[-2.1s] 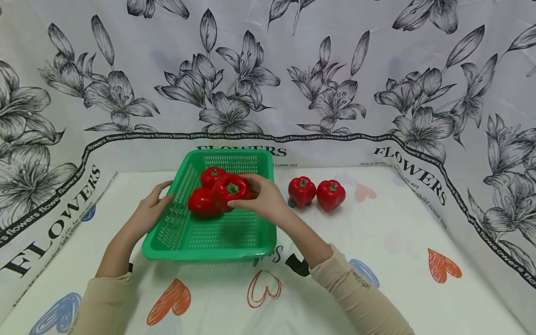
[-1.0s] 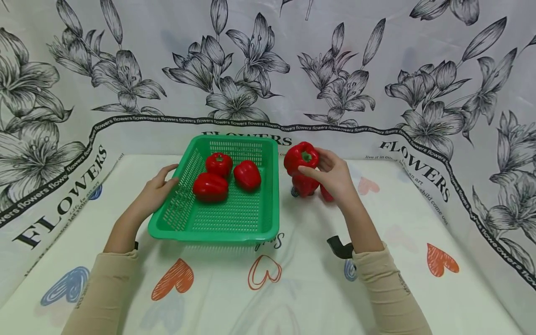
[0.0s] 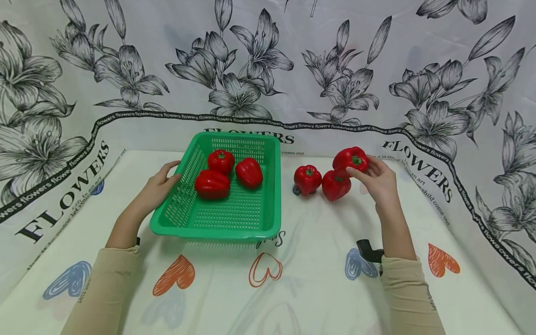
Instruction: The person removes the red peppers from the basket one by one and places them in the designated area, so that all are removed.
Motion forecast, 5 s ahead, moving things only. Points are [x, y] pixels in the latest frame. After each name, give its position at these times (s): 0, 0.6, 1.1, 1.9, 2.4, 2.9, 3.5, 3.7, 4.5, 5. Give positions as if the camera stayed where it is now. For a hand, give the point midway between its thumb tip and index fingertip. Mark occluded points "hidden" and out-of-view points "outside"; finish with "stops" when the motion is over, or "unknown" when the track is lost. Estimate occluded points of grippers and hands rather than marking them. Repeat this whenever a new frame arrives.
red bell pepper: [350, 163] [361, 175] [368, 183] [366, 189] stops

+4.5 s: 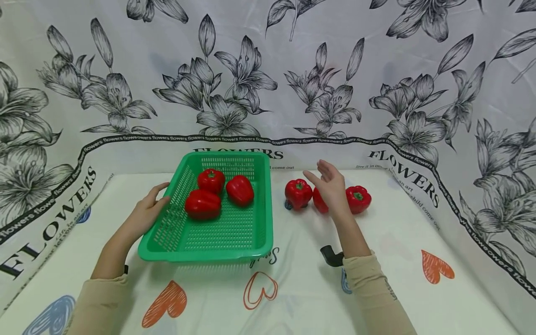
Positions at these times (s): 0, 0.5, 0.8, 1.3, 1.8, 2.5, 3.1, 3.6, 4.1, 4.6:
right hand: [309, 165] [269, 161] [245, 158] [222, 149] [197, 158] [184, 184] [188, 188] [192, 187] [193, 193] [195, 197]

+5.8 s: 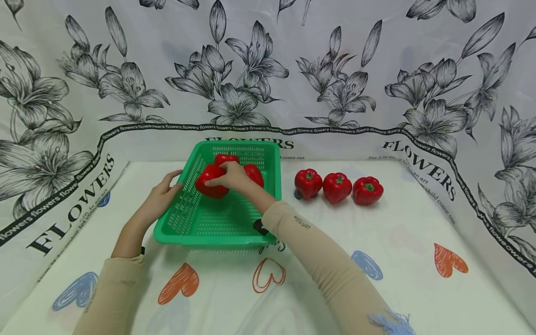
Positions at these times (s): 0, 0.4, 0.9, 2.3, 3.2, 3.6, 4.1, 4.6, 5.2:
red bell pepper: [212, 182] [215, 164] [235, 157] [292, 196] [300, 211] [301, 212] [307, 213] stops
right hand: [205, 174] [212, 154] [240, 150] [304, 191] [310, 205] [314, 206] [316, 194] [313, 174] [287, 158]

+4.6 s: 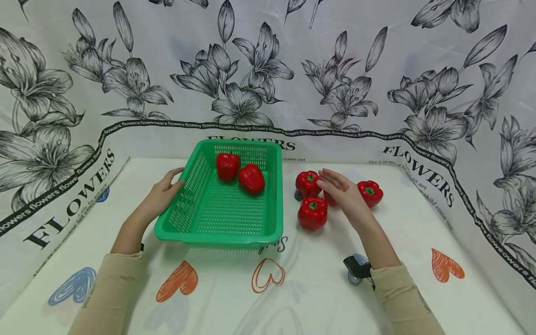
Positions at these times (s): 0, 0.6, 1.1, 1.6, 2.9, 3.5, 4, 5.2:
red bell pepper: [251, 180] [251, 180] [251, 180] [251, 180] hidden [245, 182] [236, 168] [304, 178]
right hand: [316, 175] [291, 158] [259, 149] [238, 143] unknown

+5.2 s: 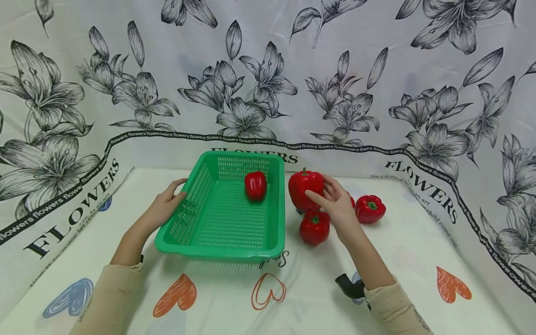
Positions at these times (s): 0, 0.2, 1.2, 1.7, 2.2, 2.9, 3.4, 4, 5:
red bell pepper: [307, 190] [314, 194] [343, 206] [357, 210] [364, 217] [364, 223] [364, 229] stops
right hand: [309, 183] [318, 186] [351, 201] [363, 206] [372, 213] [372, 219] [369, 224] [369, 226] [376, 223]

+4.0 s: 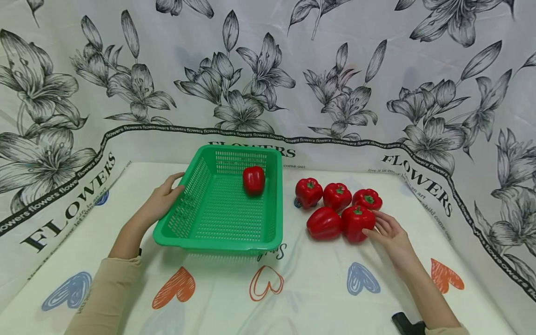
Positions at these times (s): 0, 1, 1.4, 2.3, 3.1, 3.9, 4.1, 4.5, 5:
right hand: [366, 219] [372, 217] [375, 192] [280, 147] [248, 148] [249, 167] [249, 169] [250, 174] [250, 174]

